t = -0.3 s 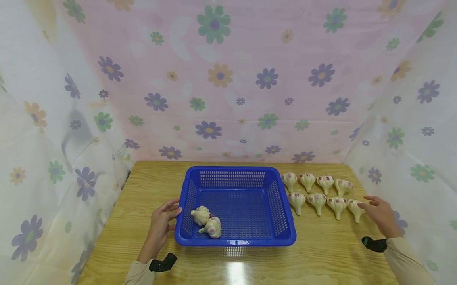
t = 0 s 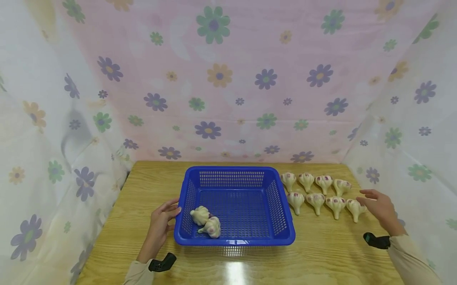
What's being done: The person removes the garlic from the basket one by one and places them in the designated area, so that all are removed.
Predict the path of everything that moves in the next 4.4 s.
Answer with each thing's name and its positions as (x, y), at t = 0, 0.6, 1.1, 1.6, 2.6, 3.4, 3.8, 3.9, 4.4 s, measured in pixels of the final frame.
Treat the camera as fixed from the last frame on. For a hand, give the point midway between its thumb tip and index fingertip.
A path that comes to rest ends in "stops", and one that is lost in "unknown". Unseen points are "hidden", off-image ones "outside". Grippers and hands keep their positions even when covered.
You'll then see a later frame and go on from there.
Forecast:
white garlic bulb with purple marks: (211, 227) (211, 227) (211, 227) (211, 227) (212, 229) (216, 229) (223, 218) (225, 216) (238, 211)
right hand: (366, 194) (325, 184) (287, 190) (259, 198) (217, 219) (218, 226) (226, 217) (228, 215) (240, 210)

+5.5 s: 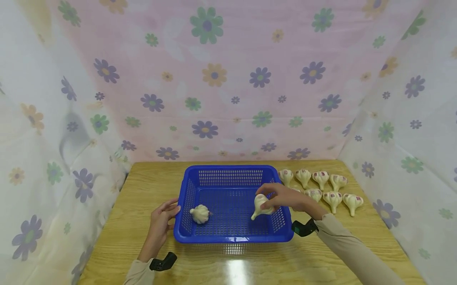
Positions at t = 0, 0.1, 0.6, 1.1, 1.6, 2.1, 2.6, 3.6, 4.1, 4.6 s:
white garlic bulb with purple marks: (262, 204) (265, 204) (273, 202) (285, 201) (293, 201) (299, 205) (299, 213) (297, 216) (287, 229) (287, 229)
right hand: (265, 202) (267, 201) (279, 199) (291, 199) (299, 197) (303, 201) (301, 209) (302, 214) (303, 206) (296, 194)

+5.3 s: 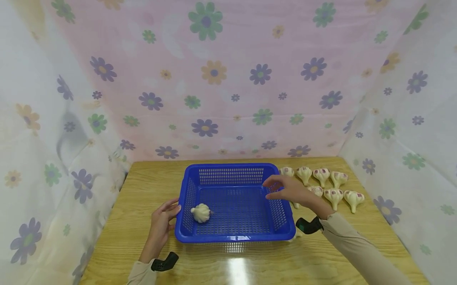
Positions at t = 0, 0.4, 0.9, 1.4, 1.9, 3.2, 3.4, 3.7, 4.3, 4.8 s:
white garlic bulb with purple marks: (201, 212) (201, 212) (201, 212) (201, 212) (201, 213) (200, 214) (199, 214) (198, 213) (206, 209) (223, 199)
right hand: (271, 193) (252, 197) (233, 202) (219, 207) (210, 212) (206, 213) (204, 213) (200, 211) (208, 206) (225, 196)

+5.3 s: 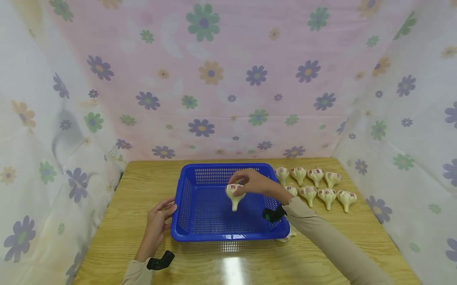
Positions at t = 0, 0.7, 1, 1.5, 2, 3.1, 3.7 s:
white garlic bulb with purple marks: (235, 194) (263, 195) (273, 197) (287, 201) (300, 207) (317, 219) (318, 219)
right hand: (237, 190) (266, 191) (275, 193) (290, 197) (303, 204) (319, 216) (319, 217)

